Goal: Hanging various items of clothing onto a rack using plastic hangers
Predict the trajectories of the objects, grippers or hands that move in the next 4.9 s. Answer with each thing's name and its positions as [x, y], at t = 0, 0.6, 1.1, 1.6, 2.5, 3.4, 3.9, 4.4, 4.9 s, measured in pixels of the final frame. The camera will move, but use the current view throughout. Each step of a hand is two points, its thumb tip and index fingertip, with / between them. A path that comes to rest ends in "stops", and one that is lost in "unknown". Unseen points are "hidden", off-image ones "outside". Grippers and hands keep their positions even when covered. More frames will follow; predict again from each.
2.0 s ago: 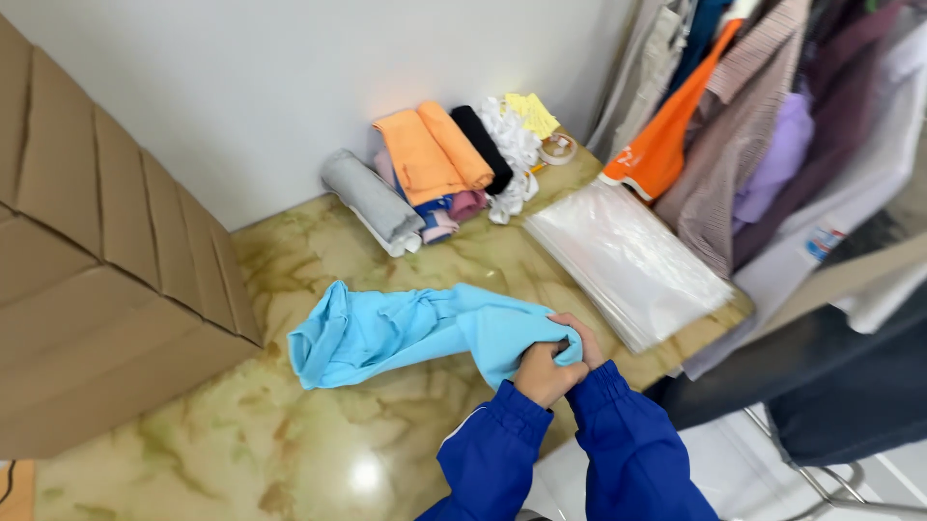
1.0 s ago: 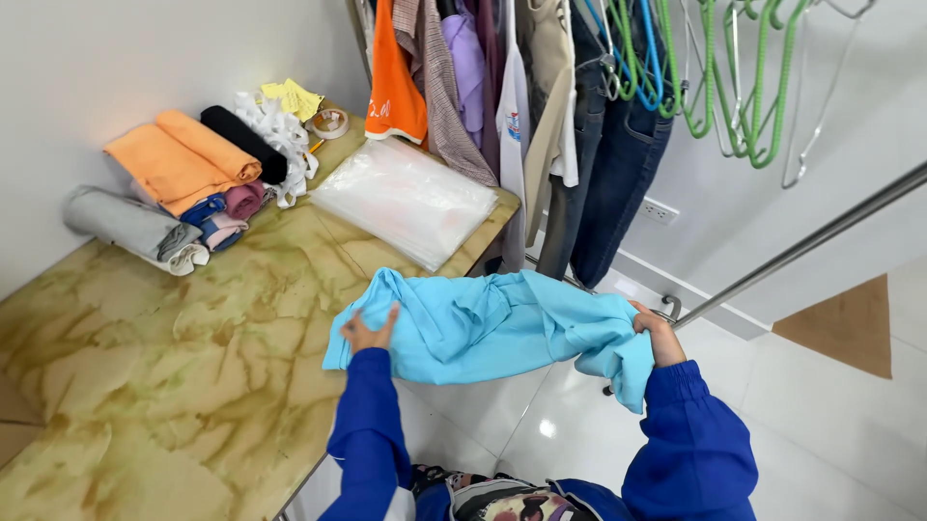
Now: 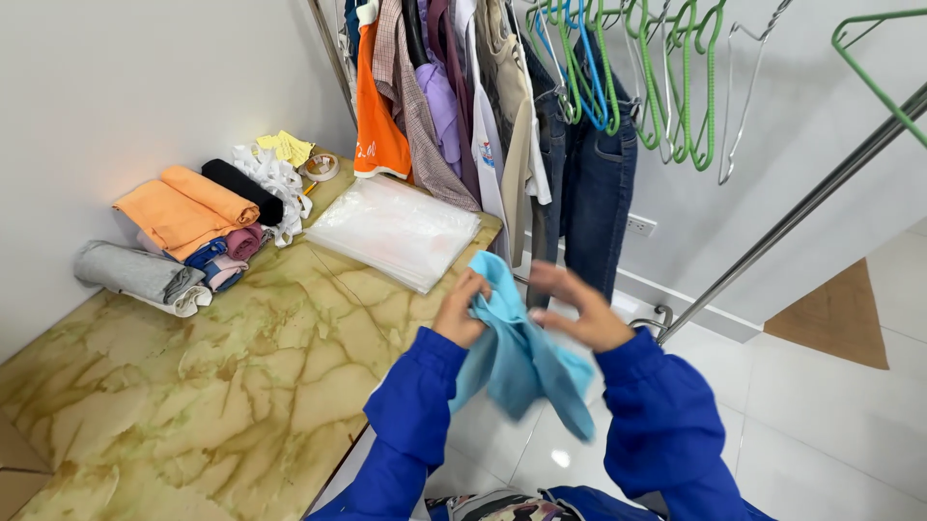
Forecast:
light blue polo shirt: [519, 355] [528, 360] [575, 353] [531, 363] [475, 233] [510, 181] [485, 214] [473, 312] [493, 355]
blue plastic hanger: [585, 61] [585, 61] [585, 61] [585, 61] [572, 29] [583, 13] [580, 18] [545, 203] [554, 318]
left hand: [489, 315]/[488, 297] [545, 286]/[505, 262] [513, 275]/[489, 257] [482, 293]/[478, 279] [481, 167]/[483, 165] [516, 127]/[516, 120] [485, 158]/[484, 154] [484, 262]/[480, 259] [504, 264]/[505, 291]
right hand: [535, 314]/[533, 265] [523, 325]/[530, 263] [637, 272]/[649, 263] [643, 270]/[635, 280] [576, 131]/[585, 119] [585, 74]/[594, 80] [589, 103]/[599, 109] [575, 247]/[564, 248] [569, 321]/[565, 337]

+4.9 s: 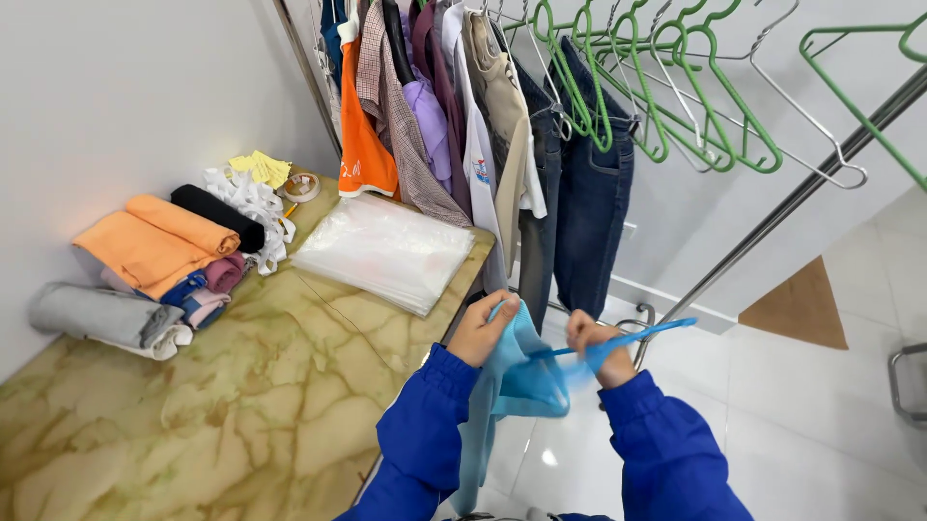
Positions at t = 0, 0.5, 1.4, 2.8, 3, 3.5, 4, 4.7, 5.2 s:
light blue polo shirt: [510, 388] [556, 391] [583, 370] [599, 390] [606, 379] [661, 383] [630, 312] [597, 275] [596, 259]
blue plastic hanger: [587, 355] [586, 346] [633, 321] [637, 329] [648, 299] [639, 264] [610, 175] [592, 151] [599, 124]
green plastic hanger: [591, 80] [591, 80] [591, 80] [591, 80] [591, 80] [591, 80] [579, 70] [568, 60] [576, 43]
left hand: [514, 290]/[516, 317] [506, 350]/[497, 333] [572, 324]/[546, 309] [554, 339]/[545, 328] [555, 311]/[548, 298] [581, 204]/[566, 193] [591, 154]/[574, 141] [575, 128]/[557, 130] [576, 119]/[570, 122]
right hand: [584, 344]/[578, 359] [607, 305]/[626, 325] [639, 291]/[636, 313] [637, 346]/[628, 312] [680, 343]/[667, 319] [671, 334]/[657, 288] [623, 250]/[611, 211] [598, 230]/[599, 194] [598, 186]/[601, 158]

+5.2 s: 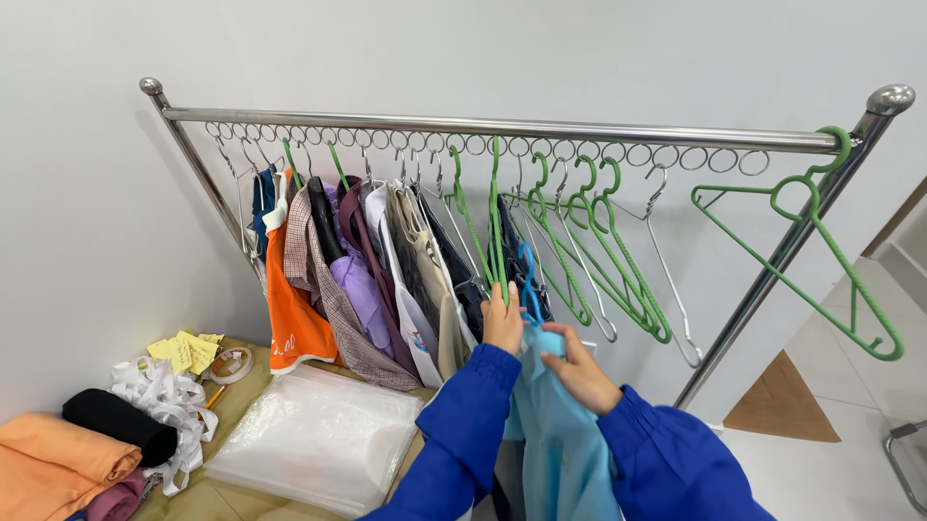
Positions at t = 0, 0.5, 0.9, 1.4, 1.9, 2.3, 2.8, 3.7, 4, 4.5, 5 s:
light blue polo shirt: [558, 434] [534, 343] [519, 318] [526, 317] [518, 295] outside stops
blue plastic hanger: [530, 297] [516, 200] [509, 182] [502, 190] [500, 188] [500, 198] [500, 198] hidden hidden hidden hidden
green plastic hanger: [495, 224] [487, 236] [477, 223] [483, 227] [485, 244] [539, 297] [498, 426] outside outside outside outside
left hand: [510, 285]/[506, 283] [495, 304]/[508, 319] [496, 310]/[511, 335] [507, 317]/[518, 341] [511, 337]/[527, 357] [581, 393]/[568, 405] outside outside outside outside outside
right hand: [544, 354]/[541, 322] [520, 255]/[524, 232] [510, 243]/[512, 223] [530, 266]/[525, 226] [528, 289]/[525, 261] [539, 305]/[540, 290] [531, 352]/[525, 383] [226, 506]/outside outside outside outside

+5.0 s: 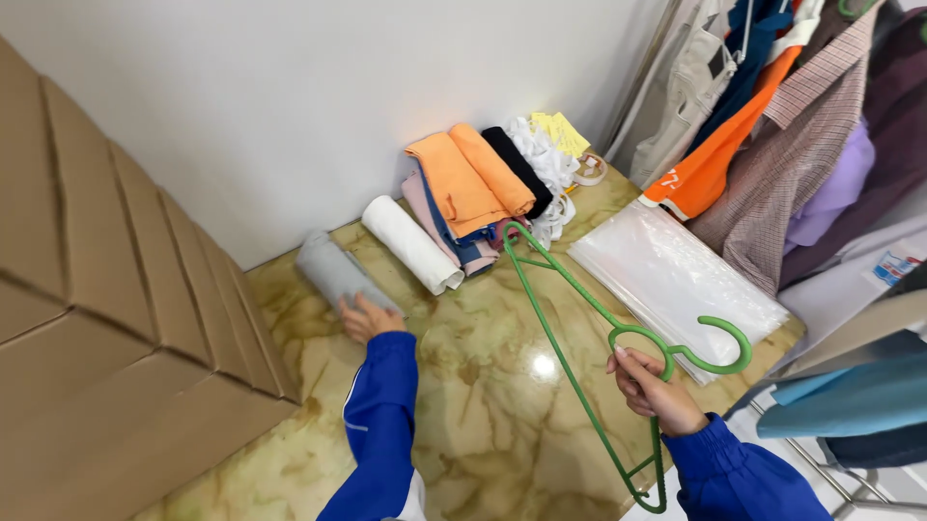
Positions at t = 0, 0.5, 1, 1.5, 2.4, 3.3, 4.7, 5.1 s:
green plastic hanger: [601, 355] [692, 371] [637, 417] [689, 509] outside outside outside outside
white T-shirt: [411, 245] [411, 248] [501, 378] [660, 504] outside outside outside outside
left hand: [388, 312]/[359, 292] [434, 277]/[427, 281] [493, 424]/[505, 436] outside outside outside outside outside
right hand: [617, 348]/[611, 373] [702, 365]/[689, 383] [636, 396]/[630, 413] [665, 487]/[667, 474] outside outside outside outside

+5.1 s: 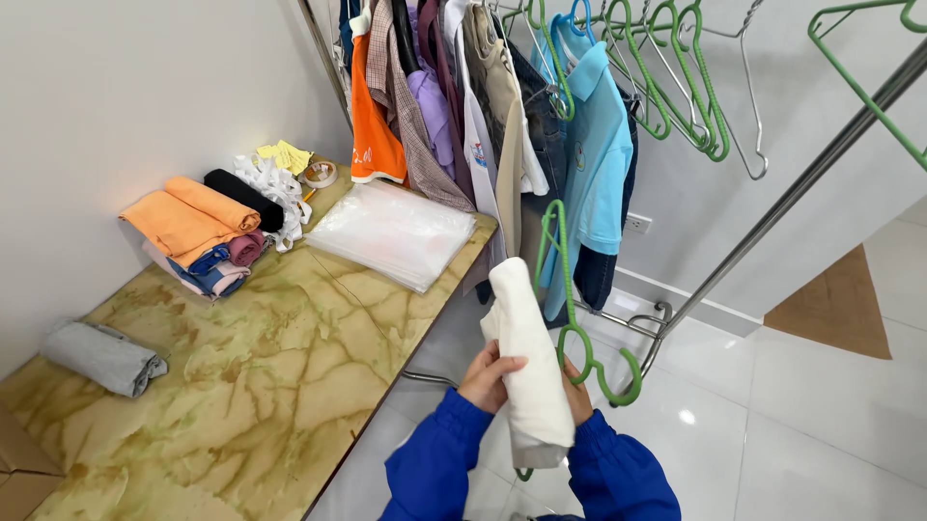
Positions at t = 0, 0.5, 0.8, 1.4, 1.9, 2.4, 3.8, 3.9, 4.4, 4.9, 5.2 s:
green plastic hanger: [565, 333] [578, 342] [571, 345] [572, 342] [559, 349] [636, 274] [505, 352] [519, 333] [628, 315] [478, 319] [494, 339]
white T-shirt: [527, 365] [545, 380] [526, 385] [532, 376] [516, 364] [516, 367] [470, 411] [469, 414] [461, 413] [459, 399] [475, 395]
left hand: [526, 360]/[516, 347] [548, 364]/[519, 357] [542, 358]/[529, 365] [542, 357]/[519, 346] [508, 342]/[515, 340] [434, 312]/[436, 300] [469, 307]/[470, 311] [463, 301]/[464, 310] [504, 332]/[504, 344] [424, 303]/[447, 302] [450, 392]/[439, 367]
right hand: [549, 396]/[559, 361] [567, 350]/[553, 341] [557, 347]/[539, 346] [549, 349]/[536, 348] [514, 362]/[518, 339] [589, 321]/[617, 331] [532, 342]/[544, 356] [549, 323]/[547, 343] [607, 311]/[577, 342] [568, 279]/[546, 296] [548, 282]/[566, 300]

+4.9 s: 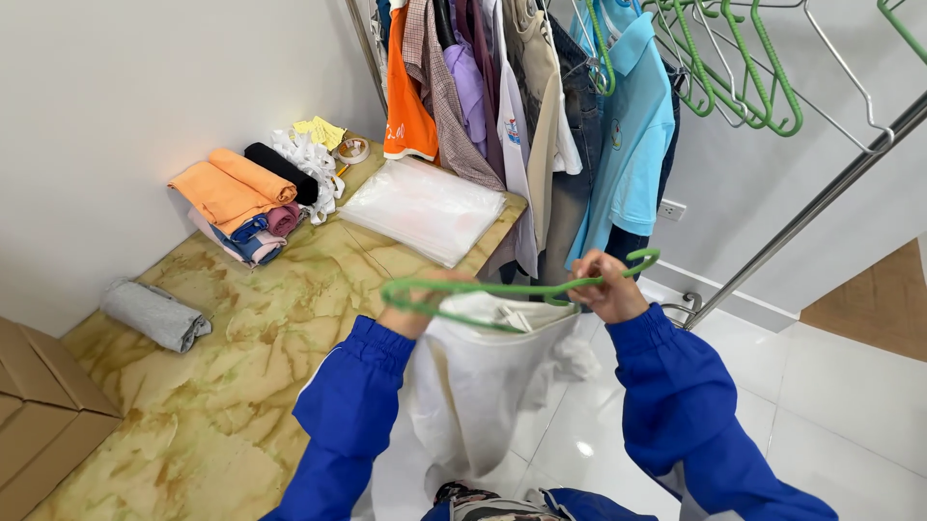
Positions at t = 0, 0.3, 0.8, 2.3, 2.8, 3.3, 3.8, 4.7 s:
green plastic hanger: [507, 297] [522, 318] [588, 298] [616, 270] [575, 295] [538, 273] [539, 275] [620, 255]
white T-shirt: [485, 373] [500, 372] [542, 368] [537, 335] [528, 373] [530, 360] [528, 370] [578, 358]
left hand: [454, 277]/[477, 278] [475, 368]/[465, 343] [459, 306]/[454, 295] [413, 273]/[420, 274] [466, 320]/[456, 300] [475, 298]/[469, 286] [474, 293]/[468, 285] [461, 277]/[456, 270]
right hand: [602, 260]/[577, 277] [580, 263]/[598, 282] [610, 269]/[632, 288] [625, 233]/[639, 250] [578, 255]/[592, 272] [632, 325]/[619, 283] [608, 305]/[603, 294] [703, 299]/[692, 296]

